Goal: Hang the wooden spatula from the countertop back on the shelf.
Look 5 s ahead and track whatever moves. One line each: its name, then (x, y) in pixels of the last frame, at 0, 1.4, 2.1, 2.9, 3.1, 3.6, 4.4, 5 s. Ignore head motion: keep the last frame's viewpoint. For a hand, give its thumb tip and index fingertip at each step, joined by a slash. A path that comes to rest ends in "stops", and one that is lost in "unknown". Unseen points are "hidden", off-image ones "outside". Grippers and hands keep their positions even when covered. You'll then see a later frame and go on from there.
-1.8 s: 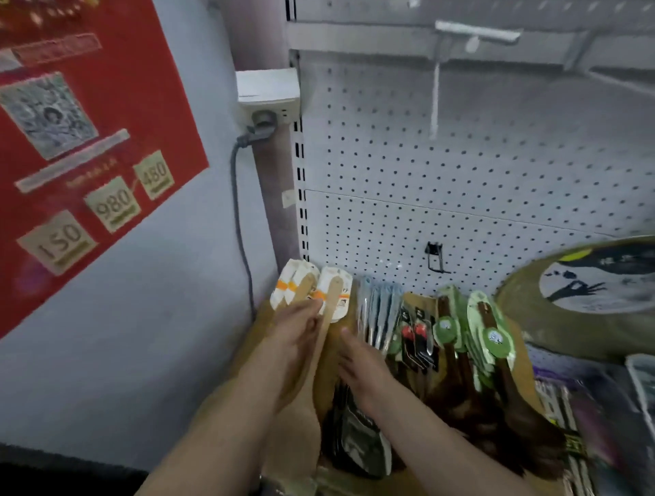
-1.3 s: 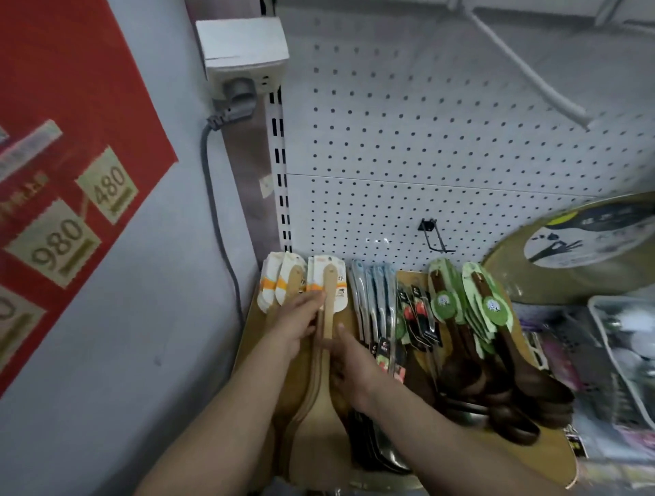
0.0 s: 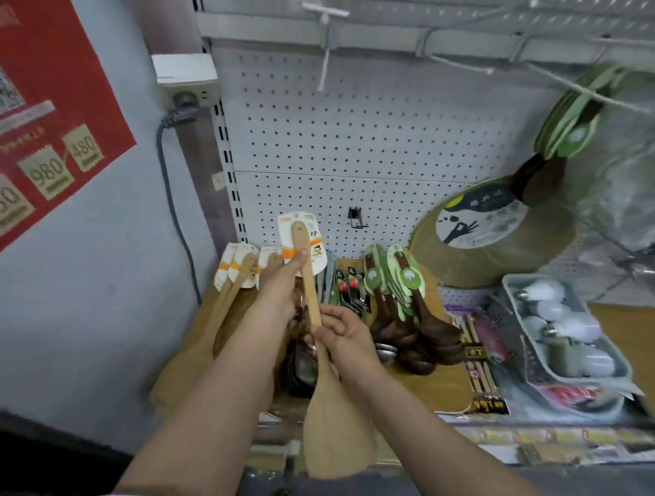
wooden spatula with white and orange label: (321, 348) outside outside outside outside outside outside outside
left hand: (307, 250)/(303, 254) outside outside outside outside outside outside outside
right hand: (313, 332)/(315, 313) outside outside outside outside outside outside outside

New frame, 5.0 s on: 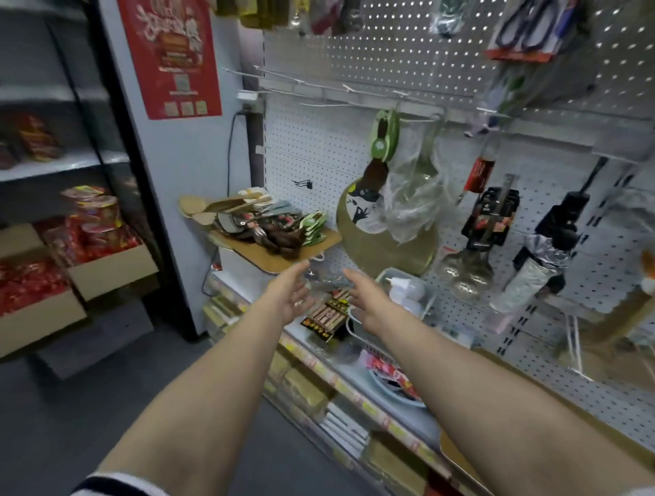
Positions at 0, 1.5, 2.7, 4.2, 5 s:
wooden spatula with white and orange label: hidden (218, 195) (226, 202) (261, 248) (492, 340)
left hand: (313, 263)/(311, 272) (220, 177)/(222, 186) (245, 188)/(248, 194) (303, 212)/(300, 213) (576, 293)/(572, 298)
right hand: (339, 269)/(344, 278) (228, 182)/(237, 195) (233, 192)/(231, 199) (274, 247)/(281, 245) (512, 340)/(506, 340)

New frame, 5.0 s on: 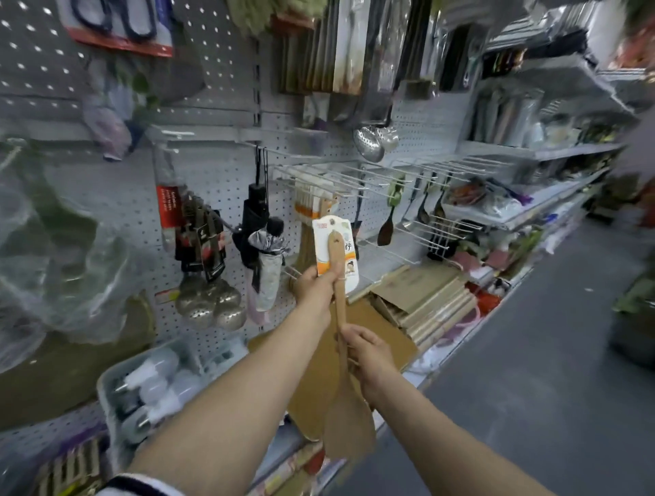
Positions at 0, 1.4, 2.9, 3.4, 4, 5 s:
wooden spatula with white and orange label: (343, 345) (345, 268) (318, 244) stops
left hand: (343, 264)/(340, 269) (346, 218)/(343, 220) (219, 411)/(212, 414) unknown
right hand: (341, 328)/(336, 331) (349, 261)/(346, 263) (247, 373)/(239, 381) outside unknown

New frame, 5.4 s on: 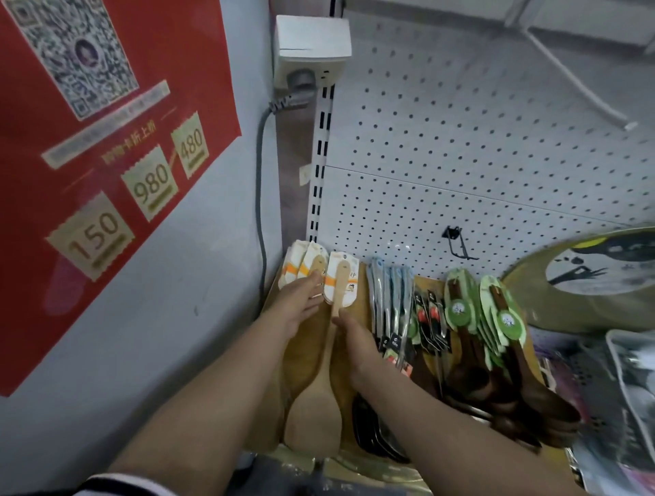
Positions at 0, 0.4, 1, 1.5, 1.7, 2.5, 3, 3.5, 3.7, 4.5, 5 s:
wooden spatula with white and orange label: (326, 358) (326, 356) (314, 353) (310, 362) (305, 376) (426, 458) outside outside outside outside outside
left hand: (321, 273)/(325, 282) (335, 279)/(339, 291) (327, 273)/(339, 288) (318, 275)/(326, 286) (317, 281)/(321, 291) (460, 340)/(432, 329) outside outside outside outside outside
right hand: (338, 318)/(324, 324) (347, 313)/(329, 324) (340, 309)/(323, 321) (343, 314)/(316, 325) (339, 322)/(308, 332) (448, 441)/(445, 426) outside outside outside outside outside

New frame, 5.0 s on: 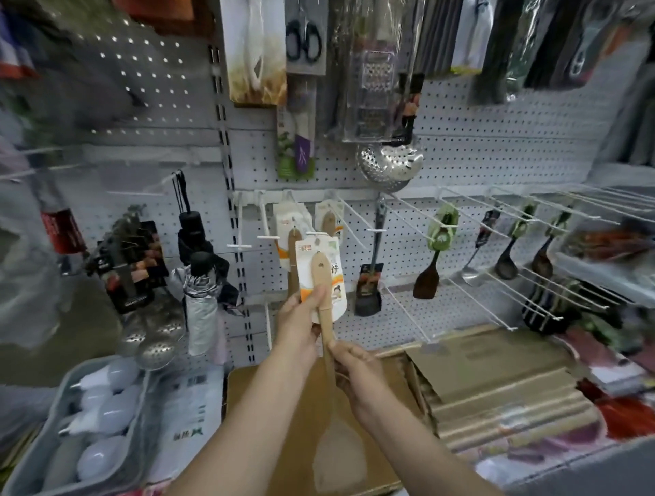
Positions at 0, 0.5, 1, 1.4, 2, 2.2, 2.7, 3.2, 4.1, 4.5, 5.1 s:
wooden spatula with white and orange label: (331, 370) (313, 356) (306, 327) (303, 311) (294, 296) stops
left hand: (328, 289)/(324, 290) (311, 292)/(309, 293) (304, 271)/(303, 271) (300, 258)/(300, 259) (286, 292)/(280, 294) (266, 321)/(261, 322) (107, 441)/(115, 440) outside outside outside outside
right hand: (327, 346)/(327, 353) (307, 341)/(307, 344) (303, 312)/(298, 316) (303, 298)/(299, 300) (302, 310)/(304, 307) (284, 327)/(285, 328) (152, 429)/(165, 420) outside outside outside outside

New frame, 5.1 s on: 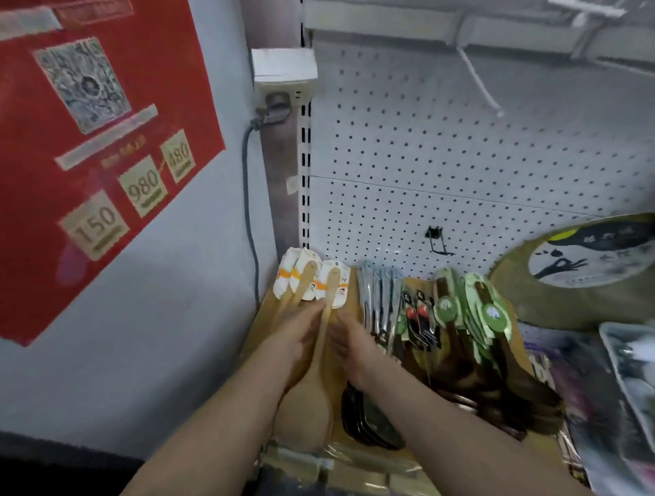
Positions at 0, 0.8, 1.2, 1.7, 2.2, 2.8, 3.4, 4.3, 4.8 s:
wooden spatula with white and orange label: (317, 358) (320, 352) (322, 355) (368, 386) outside outside outside outside outside
left hand: (331, 299)/(330, 307) (323, 297)/(328, 303) (327, 293)/(332, 303) (361, 303)/(359, 301) (651, 406)/(631, 401) outside outside outside outside
right hand: (337, 315)/(321, 329) (339, 313)/(317, 327) (355, 312)/(324, 323) (360, 367)/(368, 364) outside outside outside outside outside

